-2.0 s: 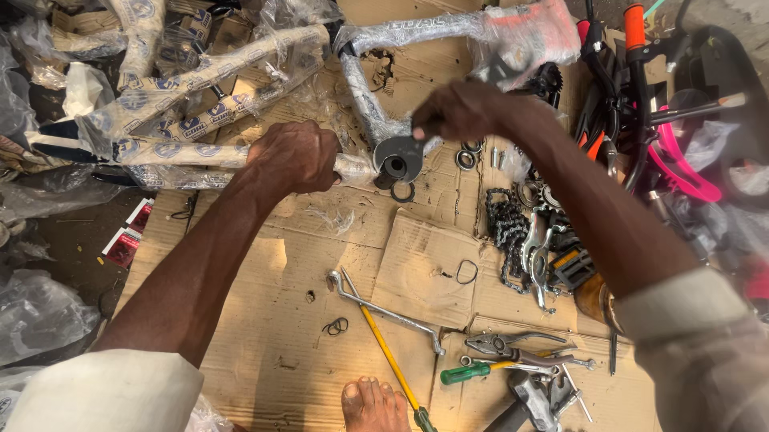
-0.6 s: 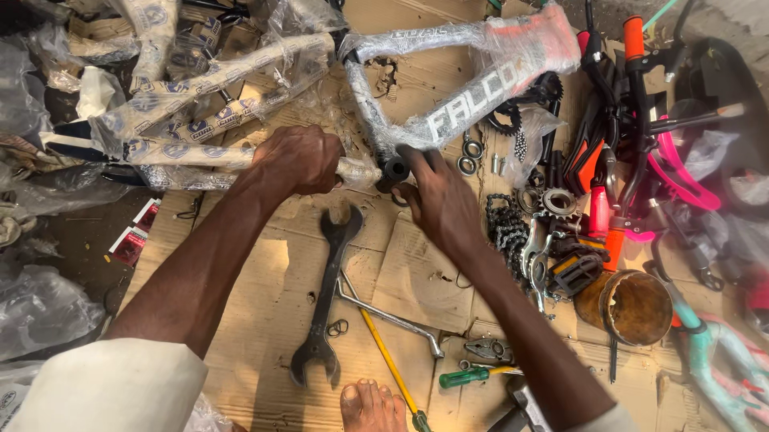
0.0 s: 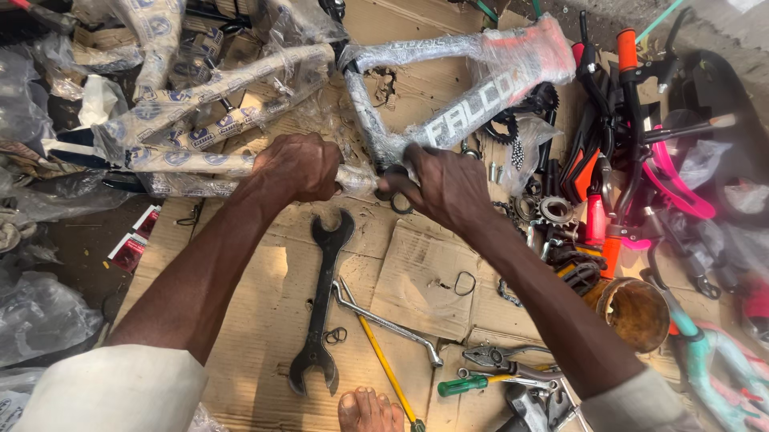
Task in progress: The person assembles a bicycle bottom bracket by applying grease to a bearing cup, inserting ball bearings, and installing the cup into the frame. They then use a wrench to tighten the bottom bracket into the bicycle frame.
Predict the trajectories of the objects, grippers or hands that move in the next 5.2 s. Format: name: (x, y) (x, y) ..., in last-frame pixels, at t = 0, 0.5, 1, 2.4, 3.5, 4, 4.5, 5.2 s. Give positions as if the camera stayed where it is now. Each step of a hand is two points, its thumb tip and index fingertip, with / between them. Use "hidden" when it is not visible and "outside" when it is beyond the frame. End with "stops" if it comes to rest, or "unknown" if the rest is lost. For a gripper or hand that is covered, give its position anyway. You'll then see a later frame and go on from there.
black bearing cup: (394, 178) (396, 176) (395, 176) (390, 178) (394, 173) (398, 170) (353, 202) (326, 207)
left hand: (320, 175)/(317, 177) (327, 176)/(315, 169) (331, 185)/(313, 171) (337, 184)/(316, 168) (321, 176)/(311, 172) (359, 190)/(352, 121) (349, 195)/(352, 197) (322, 196)/(323, 208)
right hand: (381, 176)/(412, 174) (391, 180)/(407, 171) (378, 184)/(401, 156) (380, 179)/(404, 175) (379, 192)/(400, 160) (396, 190)/(404, 160) (445, 248)/(471, 216) (564, 314)/(593, 300)

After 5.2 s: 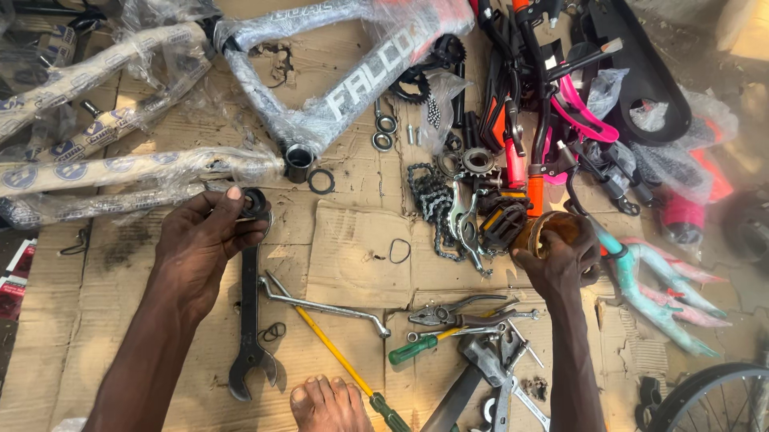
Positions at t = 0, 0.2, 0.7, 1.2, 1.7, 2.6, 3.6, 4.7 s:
black bearing cup: (251, 204) (257, 208) (271, 209) (269, 205) (274, 209) (318, 187) (292, 184) (285, 188)
left hand: (239, 193)/(245, 204) (244, 198)/(251, 209) (259, 201)/(263, 210) (254, 198)/(261, 203) (260, 204)/(264, 209) (296, 190)/(304, 195) (261, 162)/(296, 189) (259, 166)/(281, 199)
right hand: (515, 258)/(539, 239) (514, 260)/(540, 240) (521, 258)/(537, 238) (533, 263)/(560, 237) (521, 263)/(537, 249) (497, 219)/(414, 187) (310, 259)/(305, 193) (354, 216)/(309, 201)

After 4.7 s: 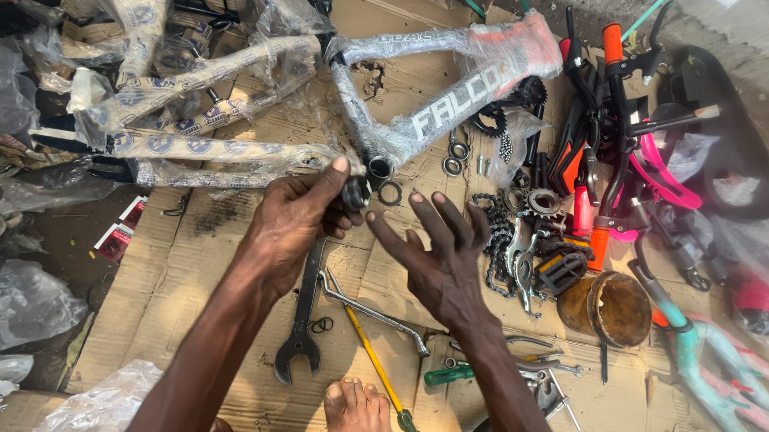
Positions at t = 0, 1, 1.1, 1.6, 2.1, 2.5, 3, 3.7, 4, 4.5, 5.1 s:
black bearing cup: (357, 193) (374, 197) (379, 202) (373, 197) (363, 191) (342, 174) (334, 164) (354, 194) (365, 201) (367, 200) (384, 189)
round brown grease tin: (606, 308) (606, 308) (606, 308) (606, 308) (606, 308) (603, 304) (430, 233) (397, 218) (380, 226) stops
left hand: (341, 169)/(351, 202) (367, 221)/(367, 189) (375, 221)/(374, 188) (368, 218)/(367, 184) (360, 208)/(355, 179) (343, 194)/(337, 157) (321, 167)/(334, 157) (348, 198)/(356, 186) (359, 208)/(367, 190) (360, 204)/(369, 189) (367, 193)/(391, 178)
right hand: (411, 232)/(375, 209) (381, 250)/(376, 200) (385, 253)/(380, 208) (376, 245)/(382, 187) (375, 275)/(378, 227) (572, 295)/(655, 296) (389, 284)/(434, 221) (387, 279)/(400, 230) (396, 279)/(396, 244) (403, 274)/(403, 251) (493, 263)/(435, 216)

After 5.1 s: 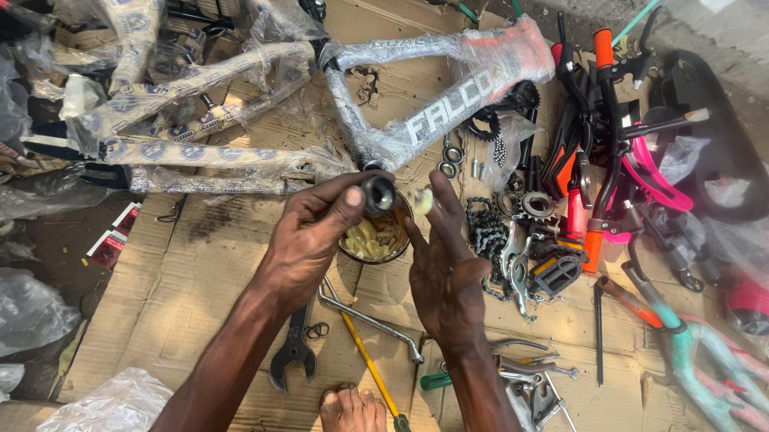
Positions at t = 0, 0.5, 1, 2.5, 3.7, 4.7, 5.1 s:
black bearing cup: (379, 193) (382, 193) (388, 203) (374, 199) (371, 203) (319, 186) (324, 201)
left hand: (361, 198)/(385, 182) (367, 206)/(385, 178) (377, 227)/(382, 187) (357, 222)/(356, 186) (360, 219)/(359, 188) (305, 180)/(317, 177) (310, 190)/(322, 196)
right hand: (487, 267)/(429, 220) (456, 268)/(414, 214) (395, 258)/(426, 203) (448, 268)/(406, 212) (382, 282)/(396, 221) (428, 213)/(412, 184) (388, 172)/(366, 172)

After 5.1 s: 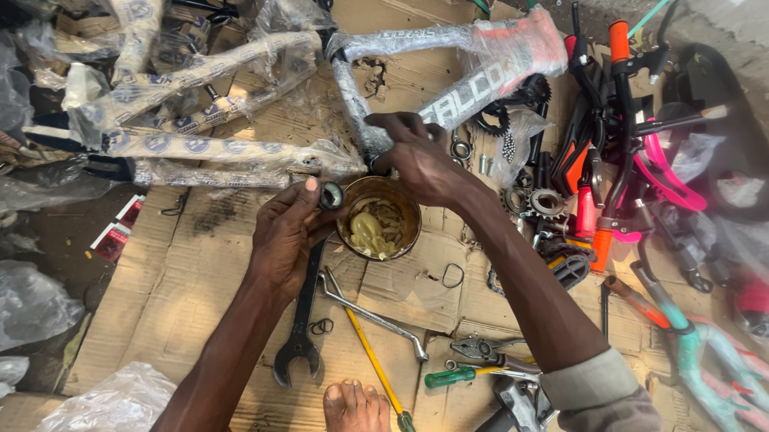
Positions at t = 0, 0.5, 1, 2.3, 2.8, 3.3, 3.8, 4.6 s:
black bearing cup: (329, 196) (325, 200) (289, 185) (284, 155) (298, 157) (328, 172) (342, 177) (362, 180)
left hand: (316, 184)/(327, 190) (307, 188)/(319, 200) (272, 169)/(287, 186) (260, 142)/(278, 154) (274, 149)/(292, 150) (306, 167)/(323, 168) (321, 172)/(335, 179) (344, 172)/(358, 182)
right hand: (394, 167)/(372, 166) (445, 179)/(383, 175) (414, 200)/(385, 171) (429, 206)/(388, 175) (466, 181)/(468, 160) (512, 154)/(503, 147) (507, 149)/(507, 147) (486, 155)/(486, 147)

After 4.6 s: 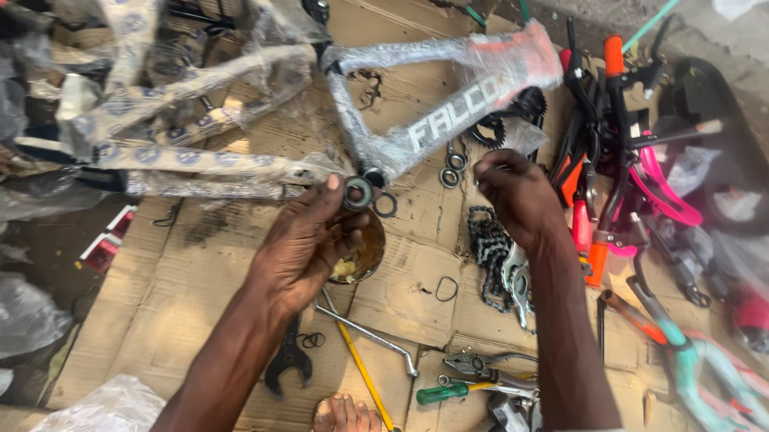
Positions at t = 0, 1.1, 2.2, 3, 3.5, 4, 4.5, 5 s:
black bearing cup: (356, 192) (369, 196) (363, 193) (367, 213) (372, 206) (364, 196) (363, 200) (372, 215)
caged ball bearing ring: (483, 182) (370, 197) (364, 196) (367, 215) (373, 208) (365, 196) (365, 201) (373, 215)
left hand: (337, 184)/(352, 193) (353, 205)/(365, 203) (344, 194)/(361, 197) (350, 199)/(363, 204) (351, 200)/(370, 204) (345, 198)/(357, 196) (343, 199)/(357, 198) (355, 199)/(367, 205)
right hand: (481, 167)/(481, 159) (390, 198)/(382, 184) (390, 231)/(367, 199) (399, 217)/(388, 212) (388, 213)/(382, 199) (379, 249)/(364, 207) (395, 243)/(387, 193) (387, 240)/(378, 192)

